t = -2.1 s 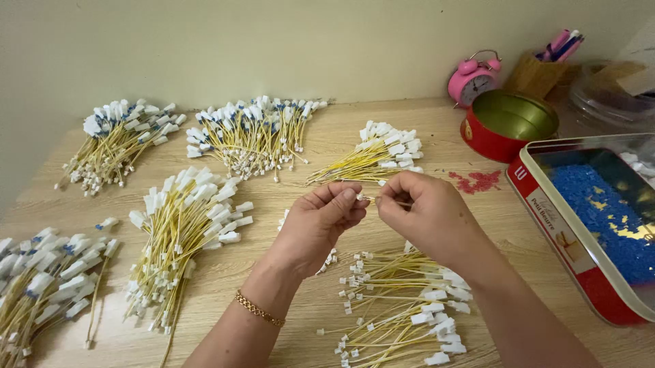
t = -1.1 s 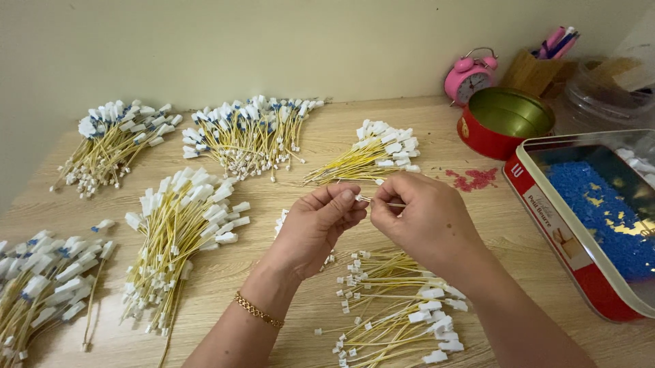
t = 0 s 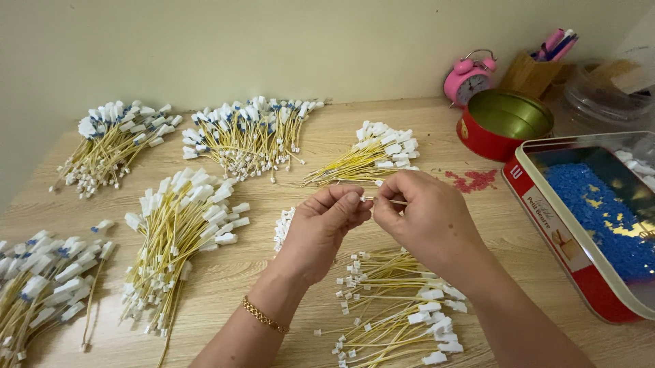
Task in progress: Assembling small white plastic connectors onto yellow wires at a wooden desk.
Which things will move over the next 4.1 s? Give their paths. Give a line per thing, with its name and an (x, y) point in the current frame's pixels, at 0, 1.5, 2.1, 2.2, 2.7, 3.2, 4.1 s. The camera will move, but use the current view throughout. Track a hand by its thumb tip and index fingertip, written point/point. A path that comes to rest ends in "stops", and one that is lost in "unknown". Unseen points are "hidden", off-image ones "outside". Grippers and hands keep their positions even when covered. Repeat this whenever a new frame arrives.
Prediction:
yellow wire with white plug: hidden (390, 182) (371, 208) (373, 206) (368, 197) (361, 192) (368, 196)
left hand: (353, 194)/(360, 188) (360, 238)/(364, 234) (369, 219)/(379, 218) (364, 213)/(373, 219) (355, 203)/(362, 204) (361, 203)/(361, 192) (360, 201)/(366, 195)
right hand: (381, 203)/(383, 208) (419, 193)/(416, 182) (389, 208)/(390, 206) (394, 207)/(397, 204) (374, 206)/(370, 197) (373, 199)/(371, 195) (375, 197)/(373, 203)

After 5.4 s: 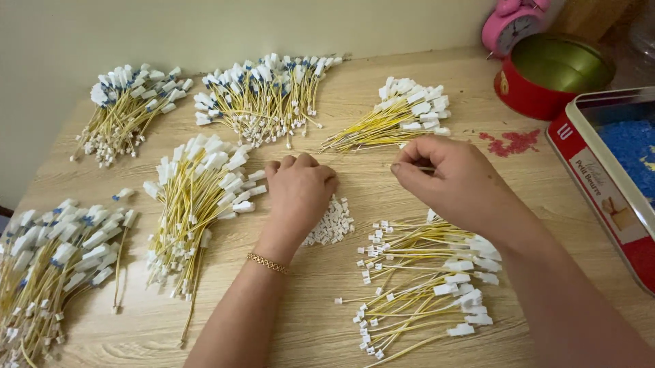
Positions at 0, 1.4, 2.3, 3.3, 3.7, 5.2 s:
yellow wire with white plug: (422, 169) (422, 168) (416, 171) (412, 171) (420, 232) hidden
small white plastic connector: hidden (382, 168) (389, 172) (386, 172) (382, 228) hidden
left hand: (335, 180)/(330, 178) (375, 172)/(381, 155) (384, 175)/(387, 163) (383, 177)/(387, 163) (373, 211)/(372, 200) (363, 159)/(359, 128)
right hand: (398, 173)/(401, 183) (403, 176)/(408, 187) (399, 180)/(404, 189) (395, 175)/(400, 186) (403, 225)/(401, 238) (460, 108)/(463, 88)

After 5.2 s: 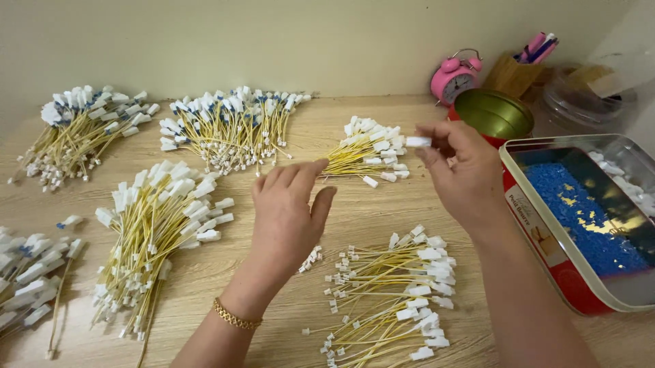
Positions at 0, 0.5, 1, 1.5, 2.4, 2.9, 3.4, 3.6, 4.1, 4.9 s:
yellow wire with white plug: (377, 149) (360, 186) (355, 194) (357, 187) (372, 195) (383, 196) (378, 197) stops
left hand: (331, 189)/(328, 161) (341, 201)/(347, 204) (346, 201)/(350, 208) (336, 187)/(348, 188) (338, 189)/(345, 199) (335, 216)/(329, 201) (320, 227)/(316, 229) (325, 212)/(324, 206) (340, 204)/(341, 191) (345, 202)/(346, 197)
right hand: (416, 147)/(419, 130) (403, 178)/(397, 149) (361, 198)/(356, 193) (373, 191)/(368, 197) (358, 198)/(356, 199) (362, 200)/(362, 205) (360, 205)/(361, 213) (361, 207)/(364, 215) (358, 209)/(363, 212) (360, 204)/(363, 206)

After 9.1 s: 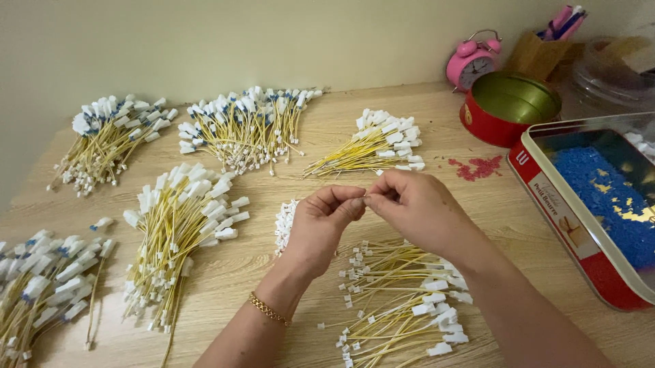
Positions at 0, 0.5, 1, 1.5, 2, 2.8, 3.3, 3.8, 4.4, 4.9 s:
yellow wire with white plug: (387, 196) (385, 213) (383, 230) stops
small white plastic connector: (363, 197) (358, 214) (352, 229) stops
yellow wire with white plug: hidden hidden (375, 168) (369, 162) (374, 183) (367, 181) (363, 183) stops
left hand: (362, 201)/(363, 192) (362, 211)/(364, 201) (349, 222)/(354, 212) (356, 182)/(345, 149) (338, 196)/(345, 205) (344, 180)/(355, 185) (352, 187)/(355, 187) (351, 186)/(359, 187) (344, 184)/(356, 190) (352, 186)/(355, 185)
right hand: (373, 206)/(375, 209) (417, 179)/(416, 187) (402, 176)/(401, 165) (394, 169)/(396, 150) (412, 183)/(401, 148) (384, 192)/(379, 188) (376, 190)/(370, 190) (370, 184)/(370, 195) (366, 182)/(364, 194) (368, 196)/(364, 199)

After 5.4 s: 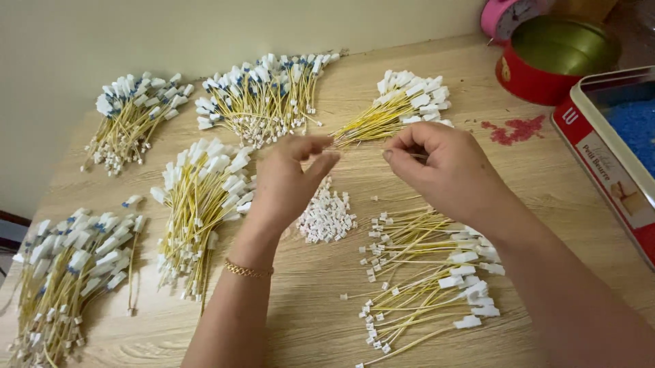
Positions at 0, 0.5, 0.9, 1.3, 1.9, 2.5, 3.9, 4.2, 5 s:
small white plastic connector: hidden hidden hidden (370, 157) (378, 158) (384, 162) hidden hidden hidden
yellow wire with white plug: hidden hidden hidden hidden hidden hidden (404, 127) (399, 137) (388, 164)
left hand: (334, 158)/(334, 143) (331, 179)/(331, 177) (345, 161)/(346, 151) (364, 156)/(369, 146) (370, 159)/(375, 147) (383, 166)/(383, 155) (375, 170)/(375, 146) (399, 169)/(390, 133) (375, 171)/(380, 182)
right hand: (390, 164)/(391, 167) (388, 168)/(385, 174) (389, 170)/(391, 181) (393, 167)/(395, 174) (394, 163)/(400, 171) (391, 167)/(395, 175) (451, 129)/(454, 123) (428, 153)/(432, 144) (393, 171)/(389, 159)

